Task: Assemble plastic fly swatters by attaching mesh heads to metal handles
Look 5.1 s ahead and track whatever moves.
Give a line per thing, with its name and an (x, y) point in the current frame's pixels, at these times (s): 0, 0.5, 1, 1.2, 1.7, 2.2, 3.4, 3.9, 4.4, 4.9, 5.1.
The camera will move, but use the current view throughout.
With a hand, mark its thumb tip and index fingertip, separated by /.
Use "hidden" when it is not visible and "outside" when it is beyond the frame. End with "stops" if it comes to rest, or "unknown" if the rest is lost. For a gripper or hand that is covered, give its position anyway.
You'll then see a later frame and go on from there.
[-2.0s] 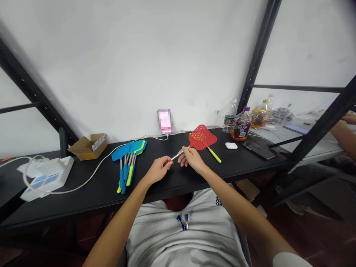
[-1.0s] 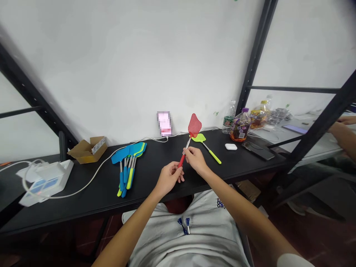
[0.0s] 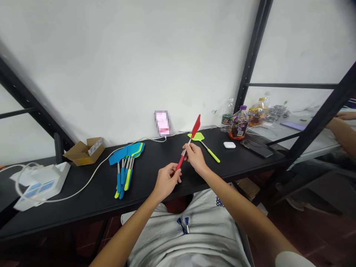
red fly swatter: (189, 142) (197, 142) (191, 145) (193, 148) (195, 148) (198, 146) stops
blue mesh swatter head: (118, 155) (118, 155) (118, 155) (118, 155) (118, 155) (118, 155) (117, 136) (186, 141) (183, 148) stops
metal swatter rod: (118, 168) (118, 168) (118, 168) (118, 168) (118, 168) (118, 168) (108, 157) (171, 161) (169, 170) stops
blue plastic handle grip: (119, 183) (119, 183) (119, 183) (119, 183) (119, 183) (119, 183) (92, 192) (148, 197) (152, 197) stops
left hand: (181, 170)/(182, 170) (182, 172)/(184, 175) (183, 172)/(185, 176) (183, 173)/(185, 176) (184, 172)/(185, 176) (177, 169)/(179, 171) (113, 162)/(111, 168) (172, 167)/(170, 170) (175, 163)/(173, 171) stops
right hand: (185, 144)/(183, 149) (197, 145)/(200, 146) (193, 148)/(194, 148) (193, 142)/(199, 141) (192, 149)/(200, 142) (197, 146)/(204, 142) (192, 140)/(189, 144) (183, 140)/(181, 148) (176, 153)/(177, 162) (171, 157)/(174, 164) (171, 159)/(176, 164)

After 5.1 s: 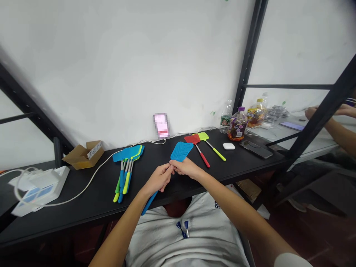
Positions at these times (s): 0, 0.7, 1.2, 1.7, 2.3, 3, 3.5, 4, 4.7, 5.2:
blue mesh swatter head: (181, 151) (189, 144) (184, 146) (178, 151) (185, 149) (179, 155) stops
metal swatter rod: (167, 173) (174, 165) (171, 166) (165, 173) (166, 171) (169, 170) (178, 161) (180, 153) (186, 150) (184, 150)
blue plastic handle grip: (149, 202) (148, 202) (148, 205) (147, 205) (148, 205) (150, 202) (168, 173) (167, 168) (162, 165) (160, 163)
left hand: (175, 166)/(174, 174) (175, 168)/(174, 176) (173, 168)/(173, 177) (172, 166)/(171, 175) (173, 166)/(172, 175) (175, 169)/(177, 170) (177, 171)/(178, 172) (173, 167)/(175, 166) (165, 164)/(166, 161) (162, 164)/(165, 161)
right hand: (170, 162)/(175, 166) (179, 152)/(184, 157) (178, 154)/(179, 161) (171, 158)/(174, 165) (182, 159)/(186, 161) (178, 151)/(181, 155) (183, 145)/(186, 155) (175, 150)/(179, 158) (190, 142)/(189, 147) (186, 145)/(184, 150)

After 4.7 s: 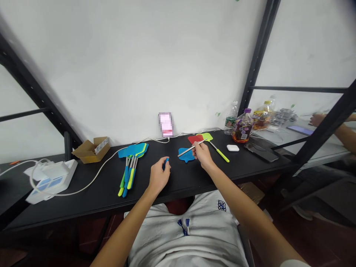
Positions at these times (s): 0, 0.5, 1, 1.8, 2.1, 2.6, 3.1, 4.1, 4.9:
left hand: (169, 162)/(170, 159) (166, 162)/(169, 159) (166, 162)/(169, 162) (171, 165)/(174, 162) (172, 165)/(175, 163) (173, 164)/(175, 165) (174, 164)/(173, 166) (172, 163)/(173, 167) (171, 162)/(171, 169)
right hand: (194, 142)/(193, 146) (190, 144)/(188, 149) (189, 145)/(188, 149) (188, 142)/(188, 149) (181, 150)/(182, 155) (187, 146)/(187, 150) (187, 148)/(189, 151) (193, 143)/(194, 146) (192, 149)/(193, 152)

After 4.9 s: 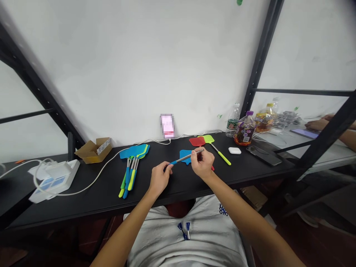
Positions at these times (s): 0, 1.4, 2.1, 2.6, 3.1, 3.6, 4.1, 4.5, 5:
metal swatter rod: (190, 155) (189, 152) (186, 153) (173, 150) (173, 151) (183, 154) (183, 154) (182, 156) (167, 153)
blue plastic handle grip: (172, 164) (175, 166) (173, 167) (166, 166) (166, 166) (171, 170) (172, 175) (167, 184) (164, 179)
left hand: (172, 165)/(172, 171) (177, 167)/(177, 172) (175, 168)/(174, 174) (171, 164)/(173, 165) (170, 163)/(172, 165) (177, 167)/(179, 168) (178, 167)/(178, 174) (177, 167)/(180, 172) (170, 162)/(171, 162)
right hand: (193, 152)/(194, 155) (192, 143)/(194, 150) (187, 147)/(185, 154) (182, 152)/(183, 156) (181, 157)/(185, 157) (181, 151)/(179, 157) (182, 151)/(180, 157) (182, 150)/(179, 156) (182, 160)/(186, 160)

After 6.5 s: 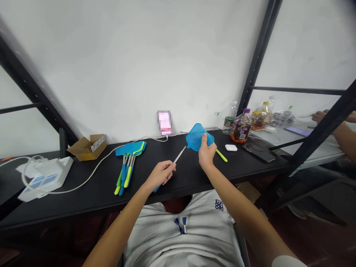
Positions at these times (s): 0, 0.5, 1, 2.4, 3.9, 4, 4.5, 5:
blue mesh swatter head: (199, 138) (200, 138) (197, 136) (192, 135) (203, 135) (202, 136) stops
metal swatter rod: (179, 156) (181, 157) (183, 157) (178, 155) (210, 143) (209, 145) stops
blue plastic handle grip: (157, 188) (157, 188) (157, 189) (159, 187) (222, 159) (220, 159) (218, 160) (217, 160)
left hand: (177, 164)/(175, 171) (178, 165)/(177, 173) (178, 166)/(178, 174) (177, 163)/(176, 169) (183, 171)/(182, 176) (183, 171)/(182, 175) (183, 171)/(182, 176) (151, 156)/(147, 159)
right hand: (205, 135)/(199, 140) (206, 135)/(200, 139) (195, 138)/(194, 143) (177, 149)/(178, 155) (212, 147)/(212, 148) (212, 148)/(212, 149) (208, 150)/(210, 150) (209, 148)/(211, 148)

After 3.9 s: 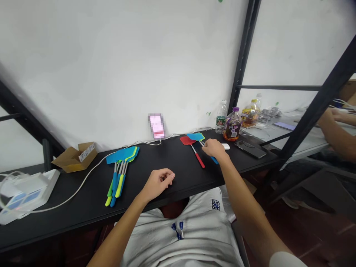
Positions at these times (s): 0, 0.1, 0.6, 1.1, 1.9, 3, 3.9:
metal swatter rod: (203, 145) (202, 146) (199, 147) (199, 147) hidden (197, 149) (197, 149)
blue plastic handle grip: (214, 159) (213, 160) (211, 161) (210, 161) hidden (207, 160) (207, 160)
blue mesh swatter head: (116, 157) (116, 157) (116, 157) (116, 157) (116, 157) (163, 140) (169, 154)
metal handle with blue grip: (115, 179) (115, 179) (115, 179) (113, 177) (109, 176) (132, 173) (145, 203)
left hand: (175, 176)/(175, 181) (175, 176)/(175, 180) (176, 176)/(176, 180) (141, 163)/(138, 167) (114, 172)/(108, 178) (136, 178)/(131, 183) (167, 168)/(164, 175)
right hand: (204, 148)/(205, 149) (204, 150)/(205, 150) (201, 151)/(203, 151) (201, 149)/(204, 149) (186, 144)/(190, 152) (173, 148)/(170, 157) (161, 160)/(164, 167)

